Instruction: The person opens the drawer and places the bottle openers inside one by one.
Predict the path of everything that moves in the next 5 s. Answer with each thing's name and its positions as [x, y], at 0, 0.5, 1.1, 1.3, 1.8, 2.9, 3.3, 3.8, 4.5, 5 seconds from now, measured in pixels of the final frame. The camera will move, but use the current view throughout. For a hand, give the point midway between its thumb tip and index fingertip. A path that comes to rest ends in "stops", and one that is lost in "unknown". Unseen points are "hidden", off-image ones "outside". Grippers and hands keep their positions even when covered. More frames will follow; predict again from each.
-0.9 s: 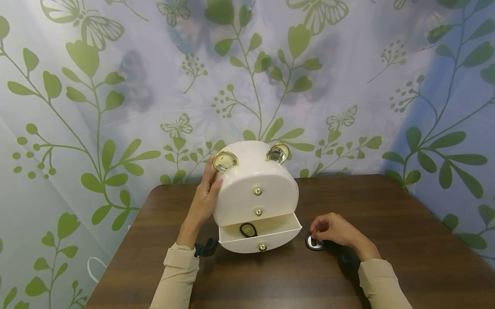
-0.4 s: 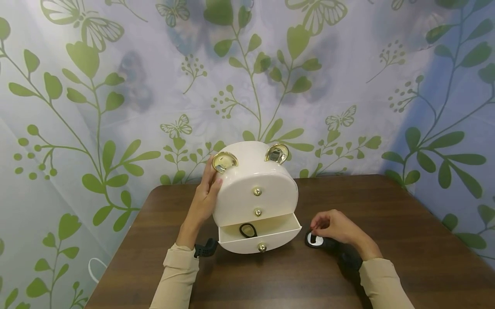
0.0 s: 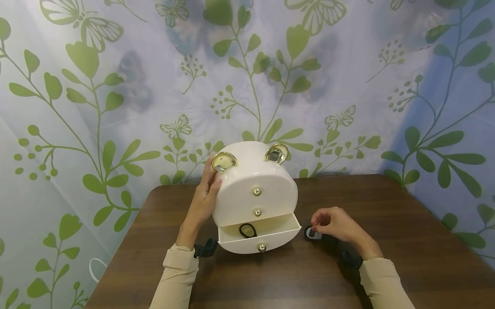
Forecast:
black bottle opener: [319, 235] [319, 228] [317, 216] [315, 214] [308, 213] [281, 222] [276, 223] [270, 228] [252, 231] [252, 231]
right hand: [317, 228] [318, 221] [318, 210] [317, 208] [311, 207] [284, 220] [279, 223] [273, 228] [273, 230] [270, 239]

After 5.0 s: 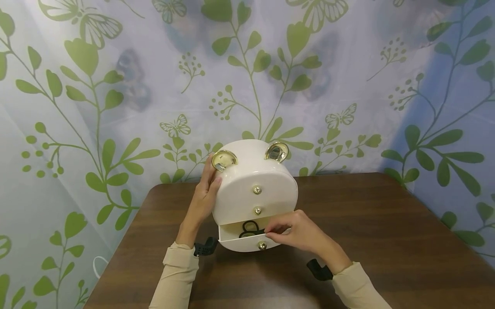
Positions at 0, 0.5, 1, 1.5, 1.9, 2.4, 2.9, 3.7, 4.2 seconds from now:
white drawer with gold knob: [260, 238] [260, 238] [260, 238] [260, 237] [260, 237] [259, 233] [257, 229] [255, 225] [255, 224]
right hand: [270, 238] [267, 243] [267, 245] [267, 246] [267, 247] [266, 242] [264, 237] [262, 231] [262, 230]

